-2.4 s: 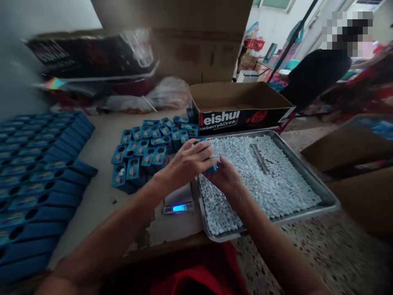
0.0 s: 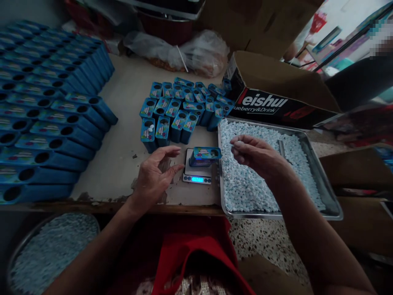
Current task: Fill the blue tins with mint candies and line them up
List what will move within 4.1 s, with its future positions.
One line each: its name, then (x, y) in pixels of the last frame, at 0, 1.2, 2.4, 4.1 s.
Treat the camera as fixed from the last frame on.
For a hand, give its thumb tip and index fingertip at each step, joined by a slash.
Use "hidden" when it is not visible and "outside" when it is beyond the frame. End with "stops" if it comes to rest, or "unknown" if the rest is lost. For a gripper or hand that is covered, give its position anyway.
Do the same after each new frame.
blue mint tin: (205, 157) (205, 157) (98, 51) hidden
left hand: (183, 165)/(179, 149) (198, 156)/(197, 137) (106, 48)/(93, 31) (152, 161)/(163, 153)
right hand: (234, 144)/(233, 144) (252, 141)/(253, 137) (203, 124)/(197, 121) (260, 163)/(255, 164)

